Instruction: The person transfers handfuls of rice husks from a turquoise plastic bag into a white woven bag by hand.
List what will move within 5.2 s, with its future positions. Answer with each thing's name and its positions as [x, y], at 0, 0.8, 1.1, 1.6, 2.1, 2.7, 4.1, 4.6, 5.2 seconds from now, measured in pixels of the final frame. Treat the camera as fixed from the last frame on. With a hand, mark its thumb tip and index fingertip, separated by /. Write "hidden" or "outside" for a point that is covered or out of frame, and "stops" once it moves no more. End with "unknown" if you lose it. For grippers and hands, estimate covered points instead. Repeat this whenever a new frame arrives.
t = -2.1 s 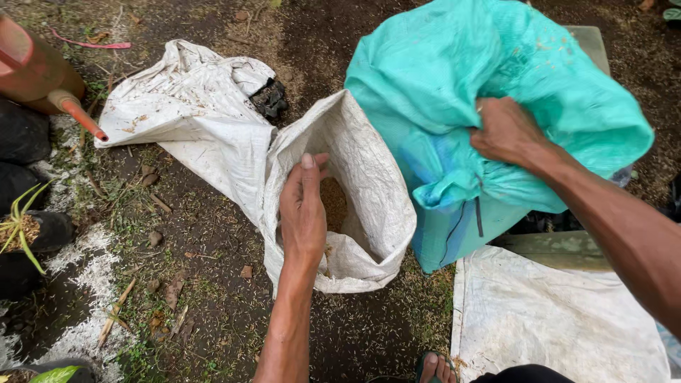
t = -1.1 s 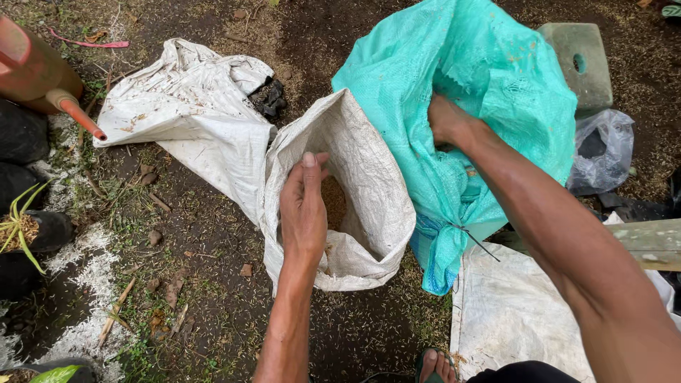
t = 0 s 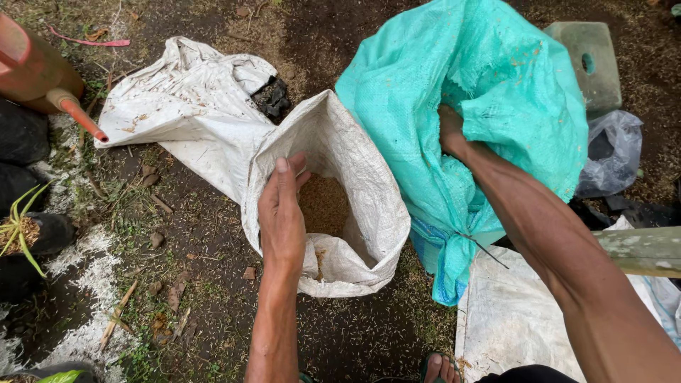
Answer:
handful of rice husks: hidden [511, 61] [544, 69] [437, 108] [315, 195] hidden hidden hidden hidden
left hand: [284, 163]/[305, 156] [287, 168]/[306, 160] [286, 169]/[307, 161] [280, 171]/[300, 160] [259, 173]/[284, 170] [269, 177]/[287, 167] [279, 173]/[292, 167] [270, 176]/[288, 168] [272, 175]/[290, 166]
right hand: [428, 103]/[422, 101] [486, 78]/[510, 37] [520, 72]/[567, 39] [437, 134]/[408, 75] [300, 182]/[298, 164] [442, 83]/[439, 94] [437, 121]/[442, 115] [438, 128]/[434, 125] [477, 104]/[491, 99]

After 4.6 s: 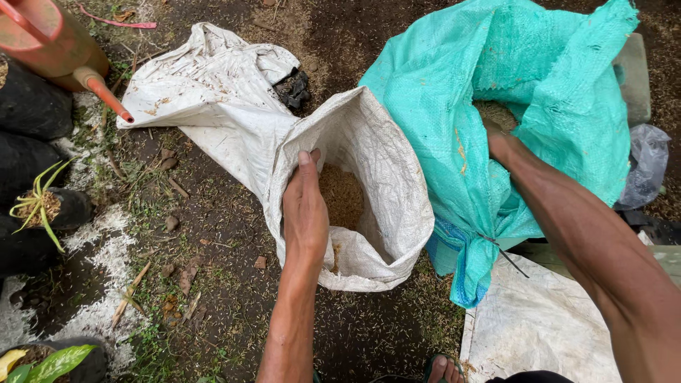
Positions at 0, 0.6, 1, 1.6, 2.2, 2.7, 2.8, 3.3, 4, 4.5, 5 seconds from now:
handful of rice husks: hidden [527, 87] [579, 44] [340, 181] hidden hidden hidden hidden hidden hidden hidden
right hand: [458, 130]/[454, 127] [503, 106]/[516, 102] [565, 55]/[564, 25] [327, 191]/[331, 165] [493, 84]/[486, 90] [481, 108]/[492, 103] [458, 110]/[450, 106] [453, 138]/[442, 107] [434, 127]/[437, 90] [452, 142]/[439, 114] [452, 133]/[447, 120]

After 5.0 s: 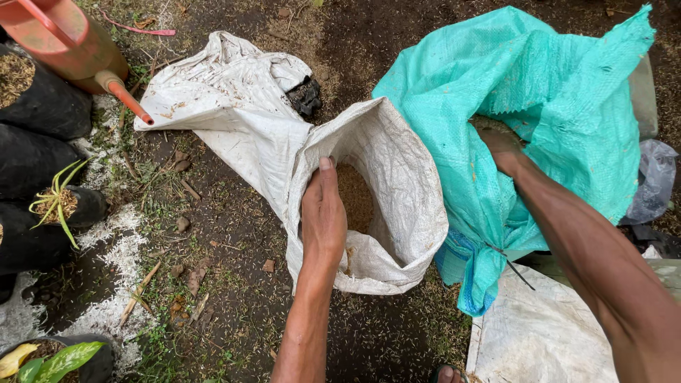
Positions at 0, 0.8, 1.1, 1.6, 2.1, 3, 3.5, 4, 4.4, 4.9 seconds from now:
white woven bag with rolled rim: [366, 199] [367, 198] [367, 197] [366, 197] [367, 194] [363, 200] [359, 202] [360, 201] [360, 202] [351, 203]
handful of rice husks: hidden [549, 98] [489, 112] [351, 184] hidden hidden hidden hidden hidden hidden
handful of rice husks: hidden hidden hidden hidden hidden hidden hidden [525, 118] [471, 109] [339, 182]
left hand: [325, 162]/[332, 165] [331, 161]/[334, 165] [332, 161]/[344, 167] [317, 162]/[325, 160] [324, 161]/[324, 161] [333, 166]/[326, 165] [324, 163]/[322, 161] [327, 164]/[324, 161] [325, 159]/[323, 157] [309, 155]/[311, 156]
right hand: [464, 143]/[460, 131] [535, 102]/[556, 83] [478, 130]/[464, 92] [345, 183]/[340, 162] [512, 109]/[505, 114] [443, 137]/[446, 112] [448, 138]/[451, 131] [501, 128]/[509, 107] [457, 131]/[441, 90] [319, 185]/[331, 173]

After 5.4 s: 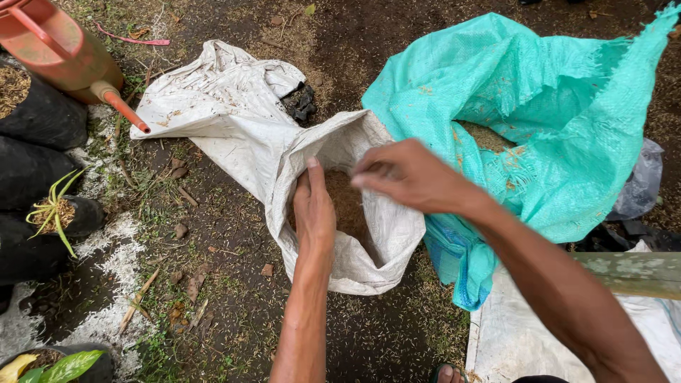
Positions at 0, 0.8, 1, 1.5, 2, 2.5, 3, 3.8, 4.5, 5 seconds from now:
handful of rice husks: hidden hidden hidden hidden hidden [503, 109] [533, 89] [348, 198] hidden hidden
left hand: [312, 162]/[319, 162] [320, 160]/[321, 162] [318, 161]/[321, 164] [314, 163]/[315, 162] [315, 161]/[316, 160] [311, 164]/[313, 161] [308, 169]/[312, 164] [306, 169]/[309, 165] [329, 171]/[319, 166] [322, 173]/[314, 167]
right hand: [364, 184]/[362, 178] [449, 158]/[445, 140] [457, 139]/[460, 108] [453, 144]/[448, 134] [458, 143]/[448, 131] [486, 133]/[497, 111] [525, 96]/[520, 79] [323, 195]/[329, 184] [352, 203]/[359, 201] [485, 161]/[500, 153]

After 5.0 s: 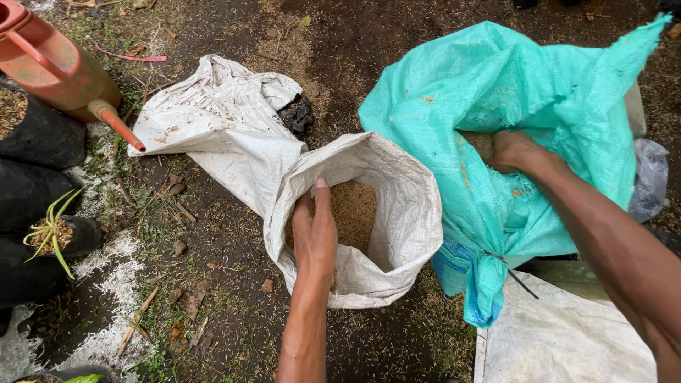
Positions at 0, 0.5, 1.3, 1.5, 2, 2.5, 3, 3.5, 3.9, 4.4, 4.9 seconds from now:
handful of rice husks: hidden hidden hidden hidden hidden [534, 100] [520, 73] [361, 182] hidden hidden hidden
right hand: [483, 164]/[498, 155] [473, 150]/[502, 129] [439, 165]/[435, 131] [443, 164]/[439, 136] [451, 154]/[448, 128] [506, 105]/[531, 93] [508, 88]/[496, 62] [346, 208]/[340, 175] [328, 215]/[329, 188] [386, 176]/[385, 177] [486, 158]/[487, 138]

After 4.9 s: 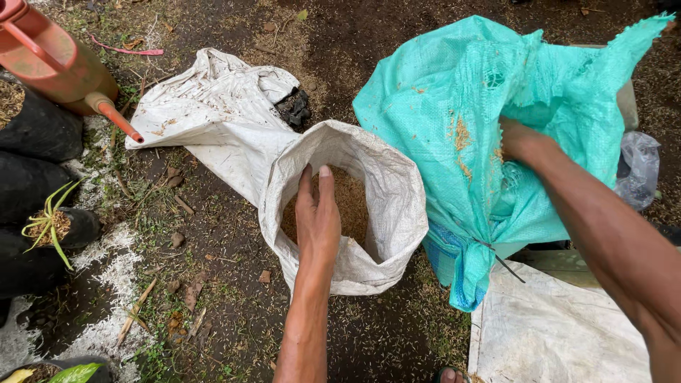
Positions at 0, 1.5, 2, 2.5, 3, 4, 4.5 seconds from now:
white woven bag with rolled rim: [344, 209] [349, 208] [338, 210] [337, 212] [359, 219] [352, 215] [349, 218]
handful of rice husks: hidden hidden [577, 72] [555, 104] [421, 149] hidden hidden
left hand: [324, 169]/[308, 165] [315, 171]/[313, 171] [318, 174]/[310, 172] [316, 177]/[305, 174] [321, 177]/[317, 183] [318, 174]/[301, 174] [321, 177]/[302, 174]
right hand: [483, 149]/[484, 130] [465, 136]/[467, 117] [559, 52]/[556, 61] [546, 104]/[539, 104] [412, 173]/[394, 128] [343, 232]/[336, 206] [506, 151]/[508, 145]

